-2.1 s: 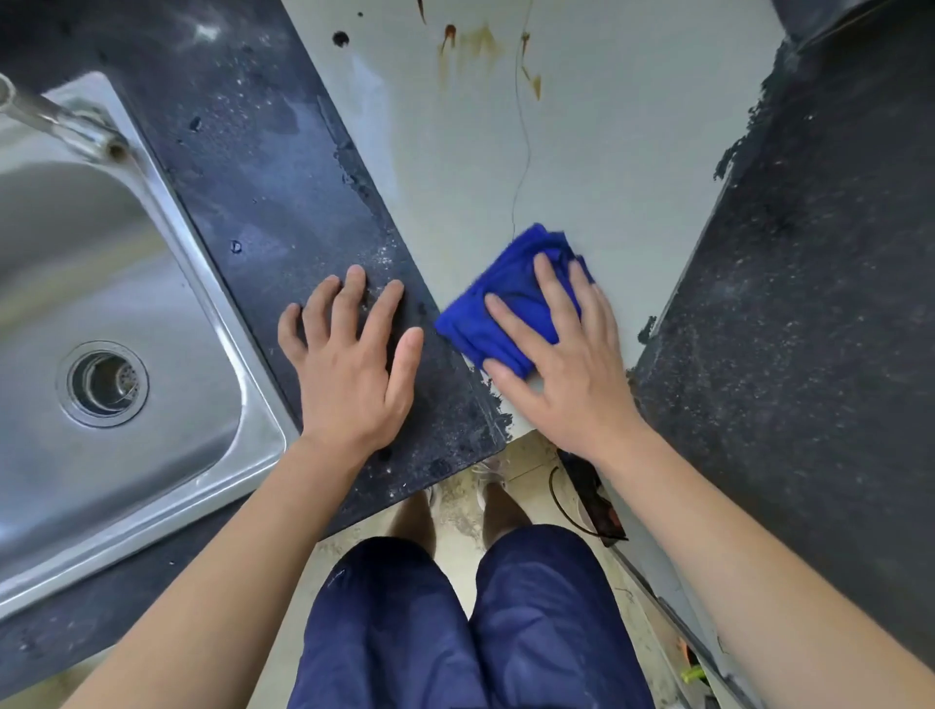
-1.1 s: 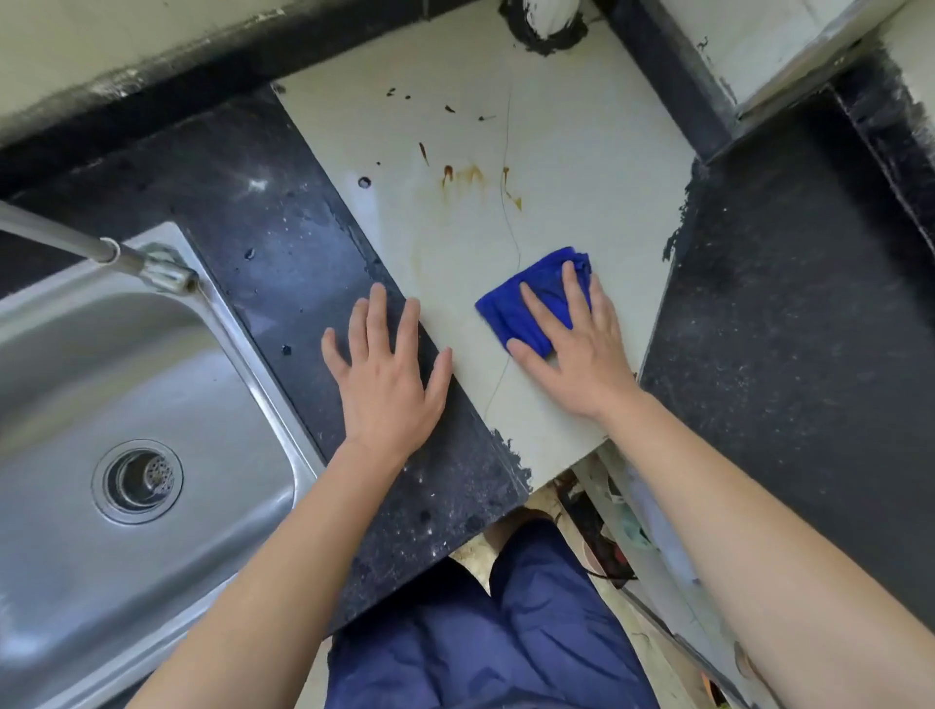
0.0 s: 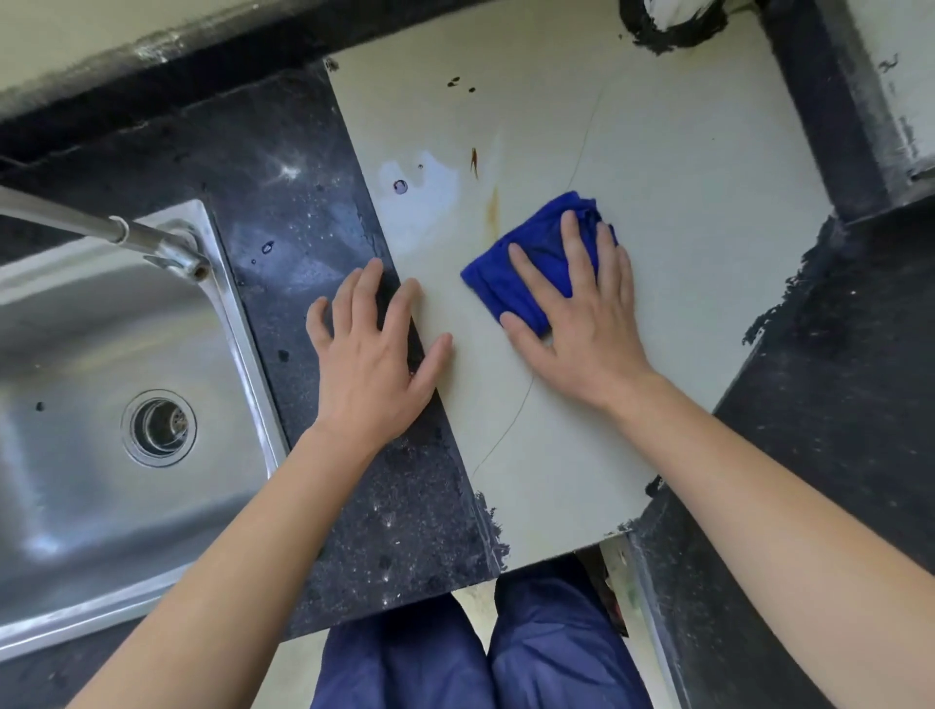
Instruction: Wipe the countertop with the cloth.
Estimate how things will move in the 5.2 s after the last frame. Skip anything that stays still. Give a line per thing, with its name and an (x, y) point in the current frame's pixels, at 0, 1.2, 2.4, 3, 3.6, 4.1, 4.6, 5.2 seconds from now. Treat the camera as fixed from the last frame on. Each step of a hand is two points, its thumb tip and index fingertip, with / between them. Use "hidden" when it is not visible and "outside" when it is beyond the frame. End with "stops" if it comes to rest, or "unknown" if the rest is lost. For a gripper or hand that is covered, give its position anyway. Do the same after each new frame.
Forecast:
blue cloth: (538, 260) (414, 141) (565, 113) (474, 274) (518, 298) (689, 229) (591, 312) (683, 332)
left hand: (439, 332)/(404, 287) (387, 309)/(352, 268) (388, 313)/(355, 268) (386, 311)/(355, 265) (388, 310)/(356, 265) (440, 325)/(418, 280) (422, 342)/(407, 309) (359, 415)/(345, 372)
right hand: (514, 317)/(523, 251) (389, 189)/(399, 126) (543, 159)/(567, 93) (468, 333)/(461, 280) (495, 352)/(502, 295) (649, 267)/(684, 208) (548, 361)/(573, 306) (620, 348)/(670, 306)

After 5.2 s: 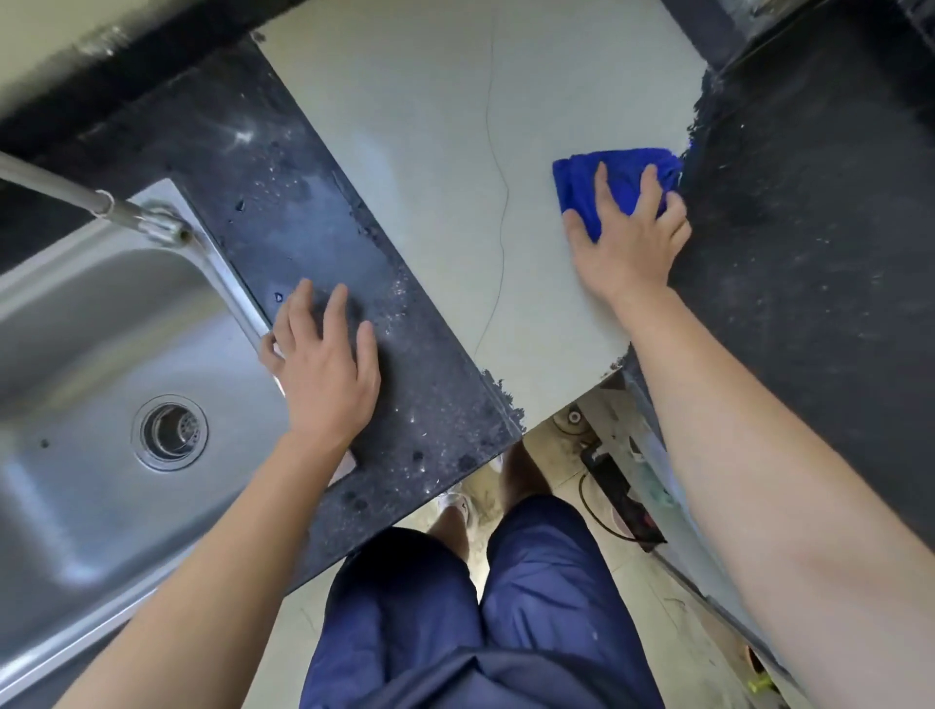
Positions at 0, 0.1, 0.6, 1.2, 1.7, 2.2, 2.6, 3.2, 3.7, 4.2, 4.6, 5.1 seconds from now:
blue cloth: (617, 187) (546, 247) (383, 312) (396, 420) (298, 315) (340, 327) (424, 429) (355, 491) (414, 453) (431, 376) (272, 257) (349, 267)
left hand: (360, 329)/(338, 299) (340, 347)/(316, 316) (289, 387)/(258, 360) (305, 420)/(277, 399) (292, 419)/(276, 398) (297, 417)/(279, 399) (297, 420)/(278, 400) (245, 519)/(216, 494) (251, 556)/(222, 528) (249, 534)/(229, 503) (223, 402)/(193, 367) (258, 308)/(219, 278)
right hand: (569, 215)/(600, 174) (513, 283)/(531, 236) (372, 361)/(365, 307) (398, 471)/(379, 426) (308, 362)/(289, 316) (333, 370)/(323, 313) (435, 480)/(409, 434) (355, 542)/(336, 487) (410, 504)/(396, 453) (432, 409)/(424, 362) (264, 295)/(248, 242) (350, 310)/(341, 258)

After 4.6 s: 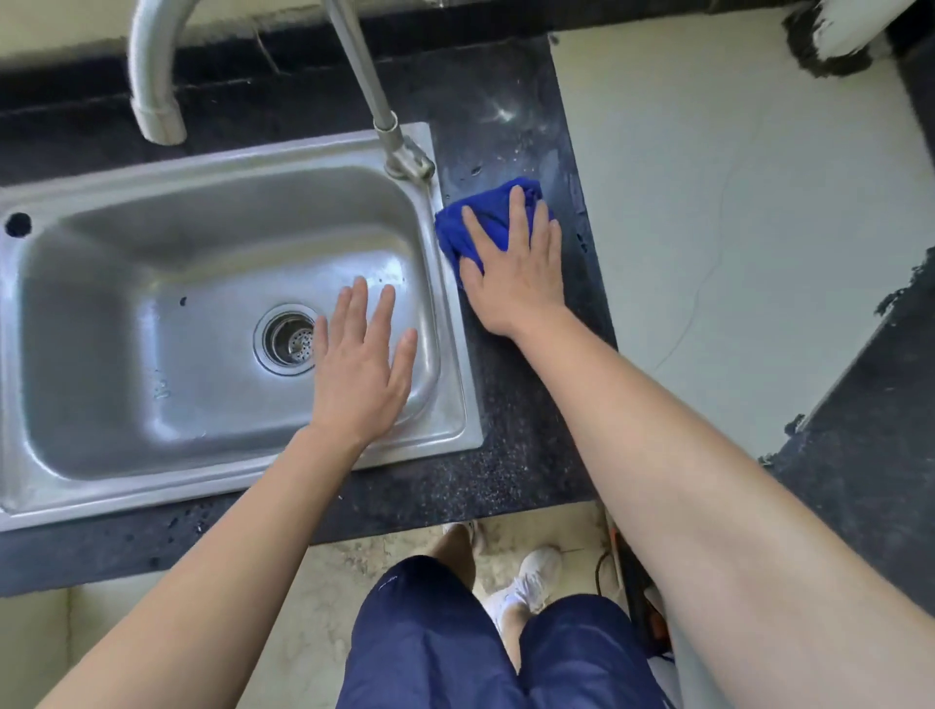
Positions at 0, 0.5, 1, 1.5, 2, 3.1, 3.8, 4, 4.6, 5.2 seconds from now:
blue cloth: (491, 225) (552, 262) (504, 102) (533, 195) (473, 128) (414, 83) (486, 146) (473, 125) (501, 275) (275, 224)
curved steel faucet spout: (339, 15) (339, 15) (339, 15) (339, 15) (339, 15) (339, 15) (339, 15) (339, 15) (339, 15) (359, 71)
left hand: (405, 332)/(382, 291) (461, 264)/(430, 224) (457, 266)/(431, 227) (469, 272)/(431, 228) (477, 271)/(431, 223) (478, 270)/(433, 217) (474, 270)/(431, 222) (463, 278)/(429, 222) (384, 276)/(361, 235) (155, 267)/(154, 232)
right hand: (469, 255)/(475, 204) (537, 300)/(546, 251) (485, 126)/(494, 82) (522, 233)/(517, 189) (469, 161)/(465, 121) (408, 99)/(395, 65) (489, 169)/(473, 134) (467, 161)/(466, 122) (486, 312)/(493, 269) (268, 230)/(278, 192)

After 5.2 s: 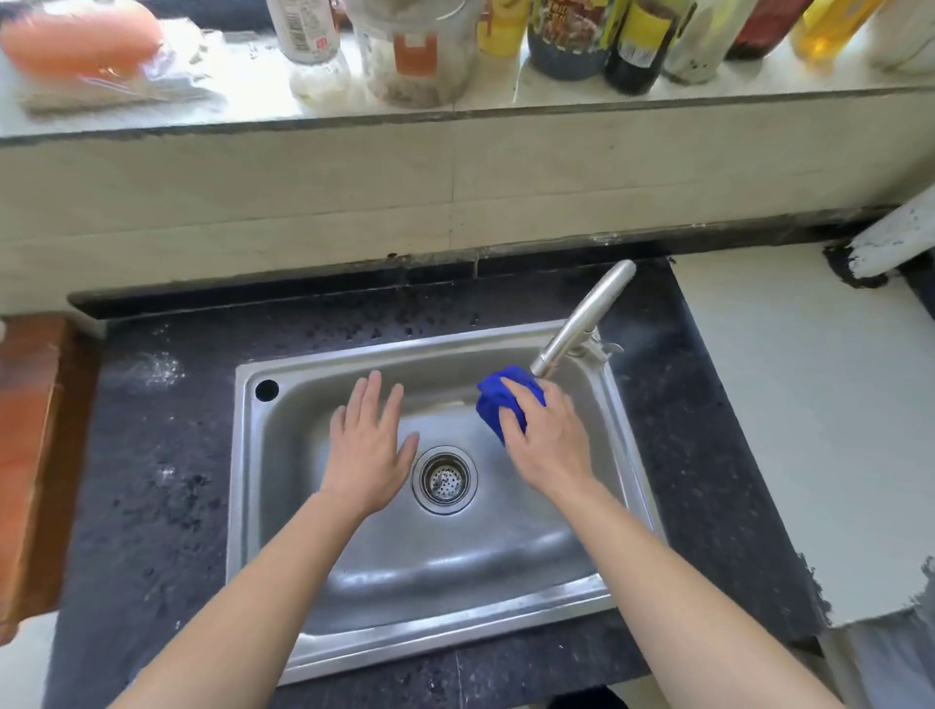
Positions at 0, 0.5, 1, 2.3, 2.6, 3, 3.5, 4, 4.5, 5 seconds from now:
blue cloth: (510, 401) (531, 293) (479, 299) (455, 298) (279, 322) (382, 304) (370, 311) (255, 332) (348, 314) (335, 318)
curved steel faucet spout: (596, 304) (549, 333) (549, 333) (549, 333) (549, 333) (549, 333) (549, 333) (549, 333) hidden hidden
left hand: (412, 435)/(391, 400) (379, 348)/(347, 316) (382, 347)/(352, 320) (316, 378)/(288, 347) (261, 440)/(223, 408) (255, 442)/(225, 404) stops
right hand: (509, 407)/(508, 375) (518, 297)/(545, 280) (469, 317)/(490, 295) (438, 312)/(456, 286) (274, 341)/(277, 312) (359, 317)/(379, 294) (364, 321)/(372, 298) (250, 341)/(253, 314) (337, 326)/(346, 299) (325, 327)/(335, 302)

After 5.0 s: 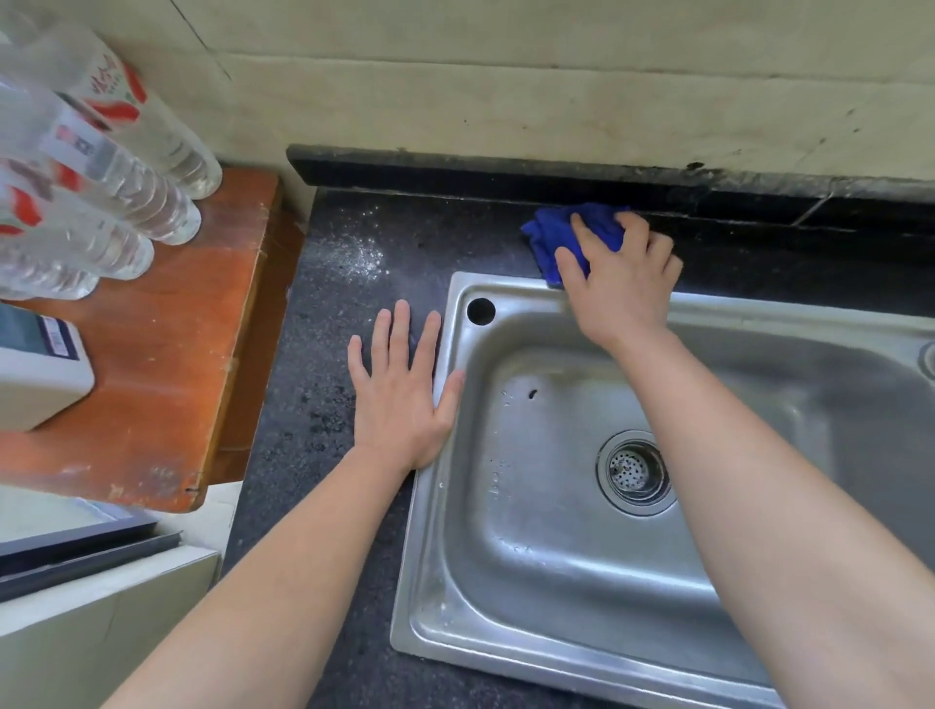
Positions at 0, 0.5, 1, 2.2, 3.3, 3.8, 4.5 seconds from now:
blue cloth: (579, 241) (383, 236) (349, 210) (355, 219) (385, 343) (352, 451) (330, 453)
left hand: (454, 369)/(427, 316) (275, 352)/(245, 294) (284, 351)/(245, 289) (276, 347)/(242, 288) (267, 343)/(243, 290) (268, 343)/(243, 290) (258, 336)/(243, 291)
right hand: (567, 251)/(582, 219) (363, 259)/(381, 221) (333, 222)/(360, 189) (345, 230)/(357, 197) (382, 358)/(377, 323) (347, 478)/(346, 435) (322, 483)/(319, 442)

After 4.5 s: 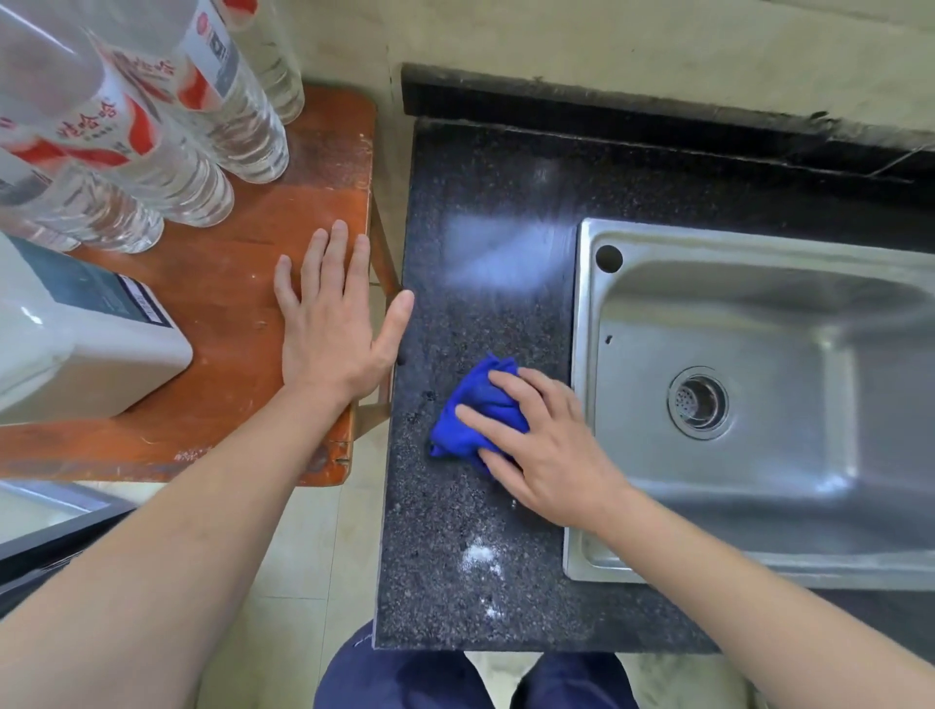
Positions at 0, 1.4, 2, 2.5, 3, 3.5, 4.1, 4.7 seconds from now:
blue cloth: (482, 409) (499, 477) (499, 516) (427, 291) (430, 262) (498, 561) (498, 581) (453, 458)
left hand: (403, 291)/(358, 240) (391, 481)/(339, 410) (388, 478)/(338, 411) (389, 479)/(341, 410) (384, 482)/(338, 411) (378, 476)/(336, 412) (382, 475)/(338, 409) (381, 475)/(345, 408)
right hand: (482, 439)/(466, 399) (496, 516)/(494, 460) (487, 562)/(493, 493) (408, 331)/(413, 275) (425, 295)/(416, 243) (486, 609)/(491, 543) (496, 622)/(495, 565) (436, 496)/(451, 447)

